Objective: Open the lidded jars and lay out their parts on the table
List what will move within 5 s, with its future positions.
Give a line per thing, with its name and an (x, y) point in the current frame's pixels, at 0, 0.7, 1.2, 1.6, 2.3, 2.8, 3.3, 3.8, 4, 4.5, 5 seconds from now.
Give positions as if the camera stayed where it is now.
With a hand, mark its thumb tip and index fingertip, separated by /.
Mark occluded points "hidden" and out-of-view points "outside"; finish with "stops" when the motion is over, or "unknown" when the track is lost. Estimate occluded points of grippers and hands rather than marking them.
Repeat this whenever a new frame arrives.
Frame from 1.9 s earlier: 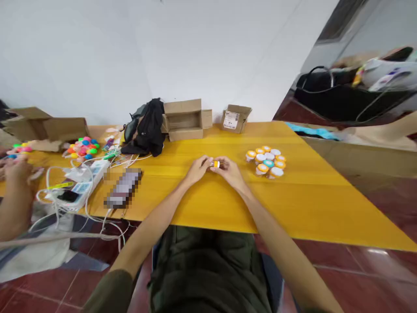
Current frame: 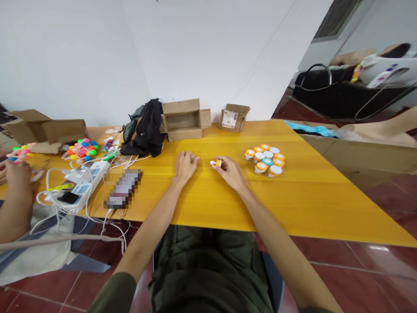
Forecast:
white plastic jar insert: (213, 163) (210, 161) (210, 163) (210, 164) (211, 163) (200, 158) (204, 159) (210, 161) (212, 161) stops
left hand: (197, 158)/(193, 160) (210, 163)/(213, 161) (212, 162)/(214, 163) (212, 164)/(213, 165) (211, 162)/(213, 164) (199, 159)/(203, 161) (203, 159)/(207, 159) (213, 161)/(210, 160) (213, 162)/(209, 161) (214, 162)/(213, 162) (217, 164)/(215, 161)
right hand: (211, 165)/(212, 161) (209, 163)/(210, 160) (208, 167)/(210, 163) (208, 169)/(209, 163) (210, 167)/(210, 162) (210, 168)/(211, 161) (213, 166)/(212, 163) (211, 162)/(208, 164) (211, 162)/(209, 164) (214, 160)/(214, 170) (216, 159)/(215, 170)

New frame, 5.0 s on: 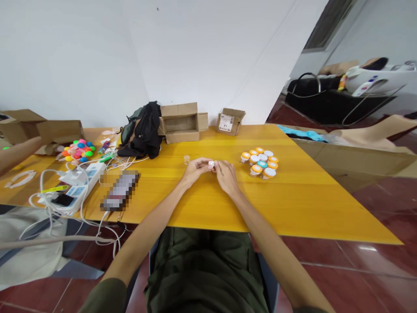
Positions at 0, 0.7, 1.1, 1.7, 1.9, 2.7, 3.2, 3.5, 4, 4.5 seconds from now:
white plastic jar insert: (211, 164) (211, 163) (209, 166) (208, 165) (209, 165) (209, 164) (210, 163) (204, 167) (203, 168) hidden
left hand: (214, 167)/(212, 163) (212, 167)/(211, 163) (205, 164)/(210, 163) (196, 166)/(203, 164) (208, 161)/(209, 167) (212, 164)/(211, 164) (210, 164)/(211, 163) (200, 165)/(206, 165) (200, 165)/(204, 162) (205, 171)/(212, 165)
right hand: (213, 161)/(212, 172) (212, 160)/(211, 173) (210, 162)/(210, 175) (209, 164)/(206, 169) (209, 164)/(205, 167) (211, 164)/(208, 171) (214, 161)/(210, 172) (207, 168)/(205, 173) (212, 168)/(208, 164) (207, 169)/(209, 166)

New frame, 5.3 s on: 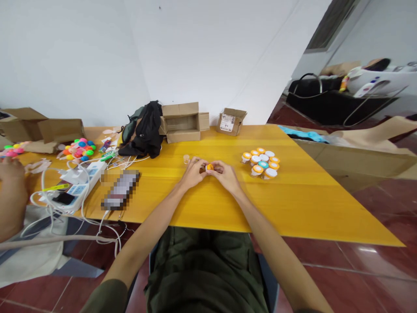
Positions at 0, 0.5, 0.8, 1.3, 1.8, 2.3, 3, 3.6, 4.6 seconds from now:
left hand: (208, 171)/(210, 167) (205, 170)/(206, 164) (204, 170)/(206, 162) (209, 172)/(209, 164) (209, 171)/(208, 165) (205, 170)/(209, 164) (209, 173)/(213, 168) (207, 172)/(213, 167) (204, 166)/(205, 159)
right hand: (204, 171)/(208, 167) (212, 164)/(213, 161) (211, 169)/(208, 165) stops

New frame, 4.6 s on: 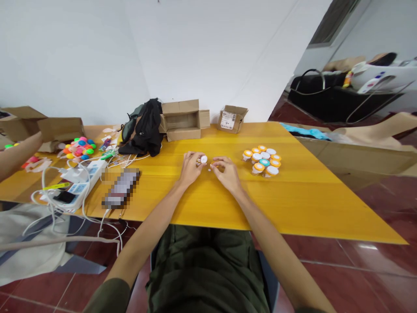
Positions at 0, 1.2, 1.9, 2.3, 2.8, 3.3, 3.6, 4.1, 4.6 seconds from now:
round white jar lid: (204, 159) (210, 163) (211, 161) (213, 160) hidden hidden hidden hidden hidden
left hand: (204, 164)/(206, 157) (212, 169)/(212, 160) (213, 165)/(210, 162) (210, 163)/(206, 161) (208, 162)/(204, 160) (212, 163)/(211, 162) (209, 164)/(215, 164) (207, 167)/(211, 167) (206, 166)/(210, 167)

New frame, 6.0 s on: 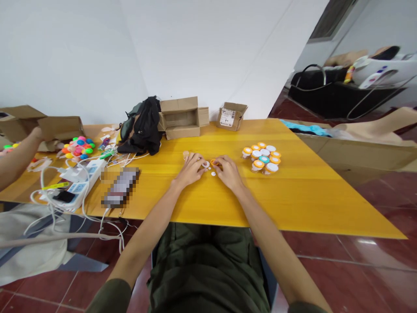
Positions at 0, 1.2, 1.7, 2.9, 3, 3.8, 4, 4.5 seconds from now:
orange jar ring: (213, 163) (206, 158) hidden hidden hidden (179, 147) stops
small white disc: (213, 174) (210, 168) hidden (195, 155) stops
left hand: (205, 169)/(207, 168) (207, 167)/(214, 164) (213, 169)/(218, 168) (185, 151)/(190, 149) (193, 156)/(199, 154) (172, 152)/(175, 145) (175, 157)/(178, 152) (177, 156)/(180, 151)
right hand: (214, 166)/(210, 167) (222, 155)/(219, 157) (227, 154)/(224, 154) (221, 158)/(216, 159) (221, 158)/(216, 159) (195, 166)/(190, 167) (189, 165)/(183, 166) (197, 163)/(190, 165)

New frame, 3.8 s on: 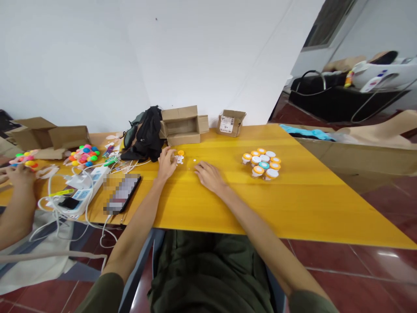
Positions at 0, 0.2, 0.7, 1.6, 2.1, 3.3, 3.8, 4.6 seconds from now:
orange jar ring: (180, 153) (180, 153) (180, 153) (196, 163) (202, 170) (203, 170) (201, 169) (186, 159)
left hand: (174, 158)/(177, 151) (177, 163)/(181, 158) (179, 162)/(182, 158) (194, 168)/(197, 169) (203, 174)/(203, 164) (191, 163)/(195, 166) (187, 160)/(190, 163) (176, 153)/(177, 150)
right hand: (197, 172)/(193, 173) (191, 171)/(185, 173) (199, 169)/(192, 171) (207, 167)/(203, 170) (207, 171)/(199, 174) (203, 172)/(200, 171) (201, 172)/(197, 172) (185, 162)/(180, 162)

